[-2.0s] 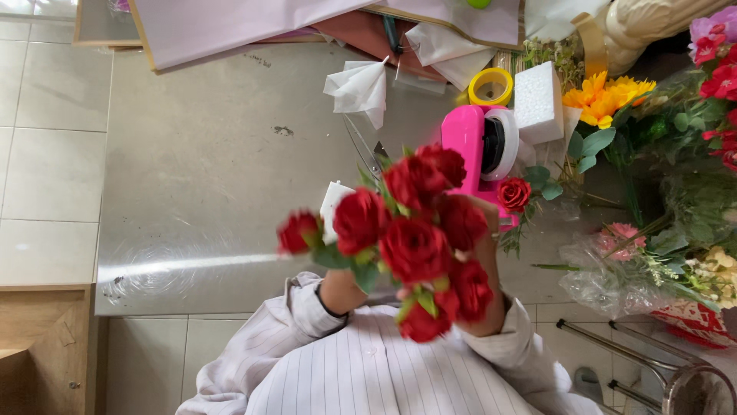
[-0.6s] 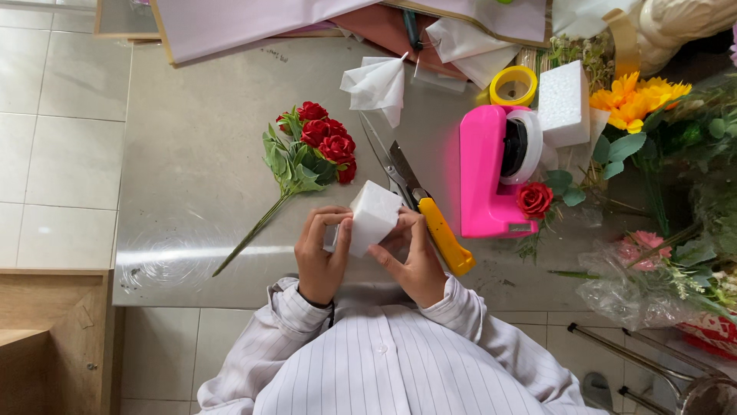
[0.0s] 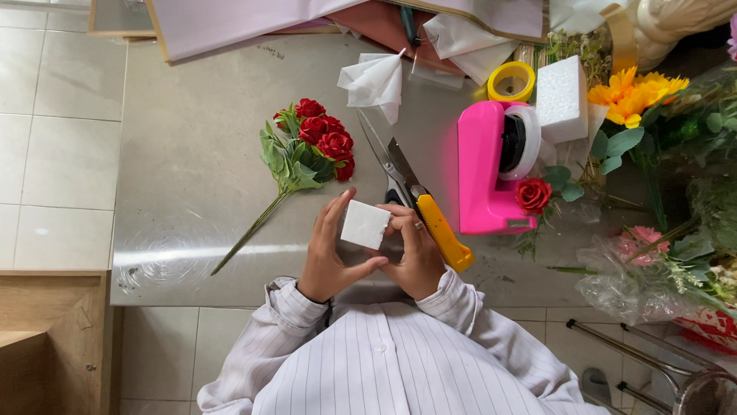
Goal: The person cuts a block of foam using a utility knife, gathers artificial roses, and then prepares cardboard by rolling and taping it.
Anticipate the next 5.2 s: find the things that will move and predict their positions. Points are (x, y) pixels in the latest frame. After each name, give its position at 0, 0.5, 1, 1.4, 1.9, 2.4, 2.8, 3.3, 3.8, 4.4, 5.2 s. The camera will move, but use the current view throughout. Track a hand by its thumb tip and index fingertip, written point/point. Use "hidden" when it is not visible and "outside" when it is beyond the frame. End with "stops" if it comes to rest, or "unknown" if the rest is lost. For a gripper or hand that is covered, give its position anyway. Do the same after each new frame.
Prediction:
bunch of red artificial roses: (302, 153) (302, 153) (302, 153) (302, 153) (302, 153) (302, 153) (297, 137) outside outside stops
small white foam block: (366, 226) (359, 244) (374, 250) (373, 260) (357, 232) (342, 224) (342, 224) (342, 224) (341, 227) (350, 186) (350, 186)
left hand: (386, 261)/(348, 198) (391, 258)/(363, 221) (408, 282)/(380, 210) (397, 288)/(381, 217) (328, 220)/(329, 203) (286, 215)/(259, 187) (265, 193)/(266, 182) outside (275, 163)/(243, 134) (177, 229)/(142, 220) (298, 358)/(275, 349)
right hand: (358, 258)/(387, 238) (367, 264)/(389, 250) (364, 275)/(375, 229) (368, 295)/(374, 241) (413, 247)/(416, 210) (402, 231)/(399, 209) (382, 228)/(379, 208) (386, 237)/(382, 217) (355, 250)/(351, 212) (373, 245)/(388, 210) (349, 348)/(341, 341)

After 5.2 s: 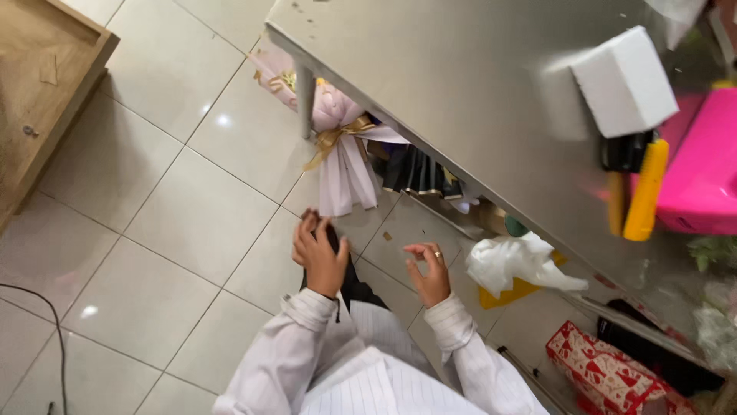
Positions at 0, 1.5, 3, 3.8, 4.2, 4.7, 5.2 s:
folded cardboard with large ring dents: hidden hidden (541, 323) (455, 43) outside outside outside
cardboard sheet with small ring dents: hidden hidden (637, 208) outside outside outside outside
left hand: (346, 248)/(329, 226) (358, 212)/(358, 207) (433, 242)/(441, 213) (331, 16)/outside outside outside outside
right hand: (412, 264)/(407, 253) (426, 144)/(419, 142) outside/(641, 394) (638, 64)/(592, 70) (647, 16)/(613, 19) outside outside

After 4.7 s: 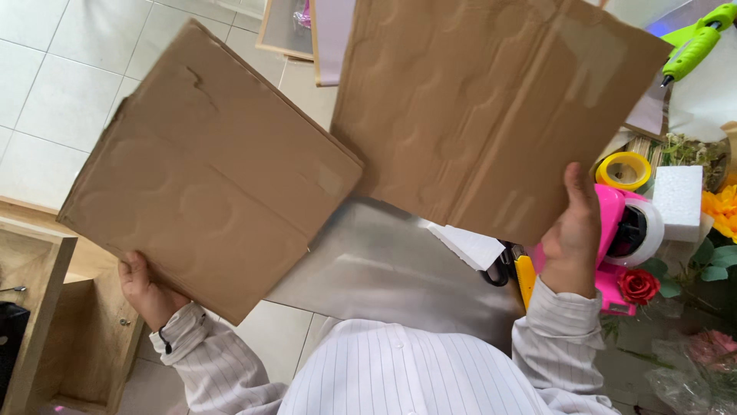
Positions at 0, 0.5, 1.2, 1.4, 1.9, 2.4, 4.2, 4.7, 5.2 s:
thick white foam block: (677, 202) (677, 202) (677, 202) (677, 202) (677, 202) (712, 229) hidden hidden hidden
folded cardboard with large ring dents: (213, 173) (319, 29) outside stops
cardboard sheet with small ring dents: (484, 110) (653, 156) (457, 140) (385, 108) (338, 119) (324, 148) (325, 146) (331, 155) (331, 155)
left hand: (137, 255)/(136, 247) (258, 50)/(256, 54) (364, 173)/(360, 148) (308, 181)/(296, 149) (308, 184)/(276, 150) (314, 186)/(288, 157) (304, 234)/(286, 220) (368, 246)/(355, 226) (422, 248)/(410, 226)
right hand: (578, 173)/(572, 149) outside (621, 273)/(606, 247) (591, 292)/(544, 259) (527, 283)/(552, 258) (691, 246)/outside outside (638, 125)/(674, 86) (732, 124)/outside

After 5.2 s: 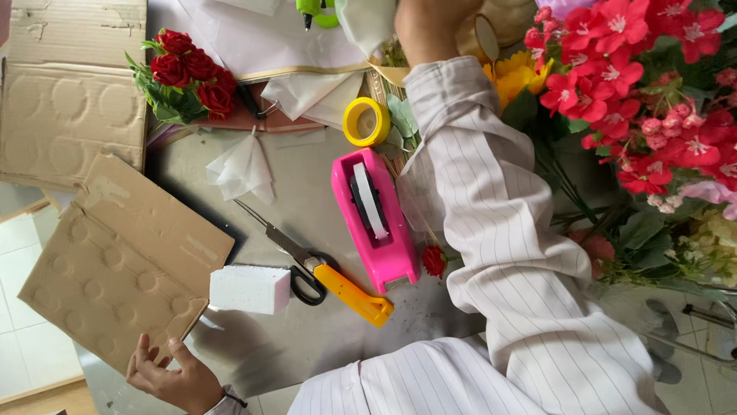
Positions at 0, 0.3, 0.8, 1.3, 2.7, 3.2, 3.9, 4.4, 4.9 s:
gold ribbon roll: (484, 38) (438, 56) (417, 95) outside (264, 325) (311, 369) (298, 356) (296, 342) (300, 354)
left hand: (171, 346)/(142, 338) (152, 332)/(123, 319) (168, 332)/(148, 320) (149, 352)/(132, 335) (265, 363)/(244, 308) outside/(288, 371) (283, 401)/(284, 346) (288, 371)/(268, 334) (281, 387)/(277, 344)
right hand: (433, 3)/outside (464, 41)/(481, 35) (426, 19)/(452, 10) outside (310, 334)/(306, 276) (352, 397)/(333, 324) (326, 384)/(328, 304) (316, 360)/(327, 316) (324, 378)/(327, 324)

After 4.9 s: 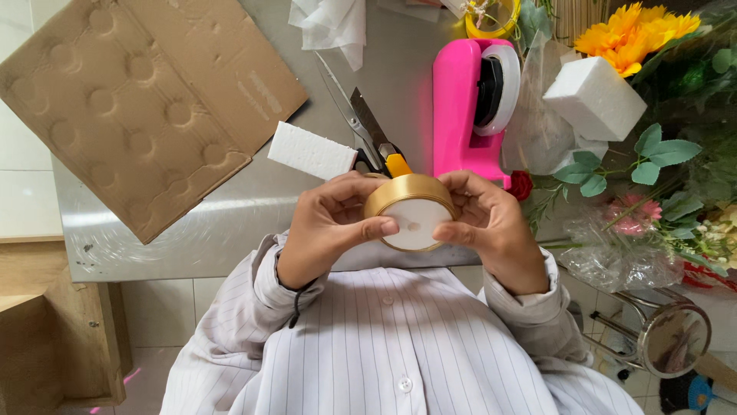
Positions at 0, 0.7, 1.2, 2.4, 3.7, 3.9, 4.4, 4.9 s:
gold ribbon roll: (410, 212) (420, 243) (418, 227) (398, 292) (409, 209) (405, 214) (408, 235) (397, 160)
left hand: (404, 232)/(398, 192) (399, 281)/(415, 229) (393, 260)/(404, 213) (365, 315)/(385, 277) (393, 236)/(391, 182) (390, 238)/(392, 185) (385, 251)/(384, 207) (376, 171)/(374, 130)
right hand: (431, 242)/(434, 195) (455, 295)/(427, 231) (455, 264)/(442, 215) (436, 313)/(415, 285) (410, 257)/(426, 208) (401, 258)/(434, 208) (407, 288)/(401, 222) (414, 182)/(420, 129)

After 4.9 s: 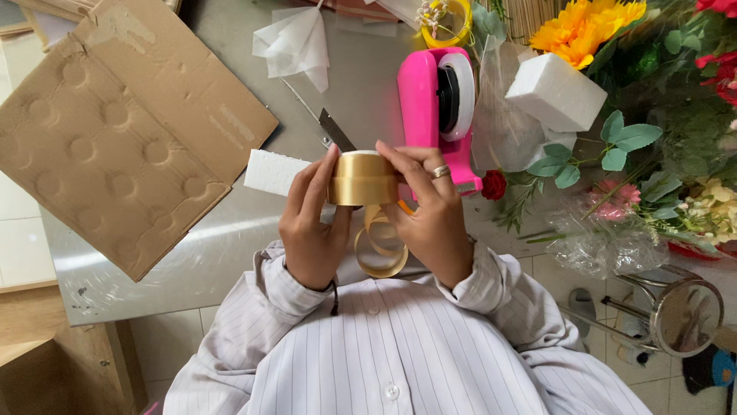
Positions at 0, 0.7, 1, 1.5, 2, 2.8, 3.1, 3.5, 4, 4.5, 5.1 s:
gold ribbon roll: (363, 179) (348, 115) (350, 112) (351, 110) (350, 115) (352, 120) (359, 132) (368, 189) (371, 189) (393, 200) (322, 172)
left hand: (345, 191)/(335, 154) (333, 125)/(324, 98) (341, 130)/(322, 104) (334, 126)/(328, 106) (329, 140)/(330, 98) (332, 123)/(335, 129) (354, 155)/(303, 97) (318, 167)/(366, 128) (302, 153)/(324, 162) (369, 221)/(363, 158) (291, 186)/(329, 138)
right hand: (384, 197)/(379, 148) (354, 127)/(366, 99) (348, 125)/(363, 95) (361, 119)/(367, 100) (364, 130)/(366, 100) (370, 123)/(361, 108) (388, 134)/(362, 100) (361, 171)/(368, 149) (374, 179)/(383, 153) (381, 177)/(387, 156) (448, 160)/(478, 127)

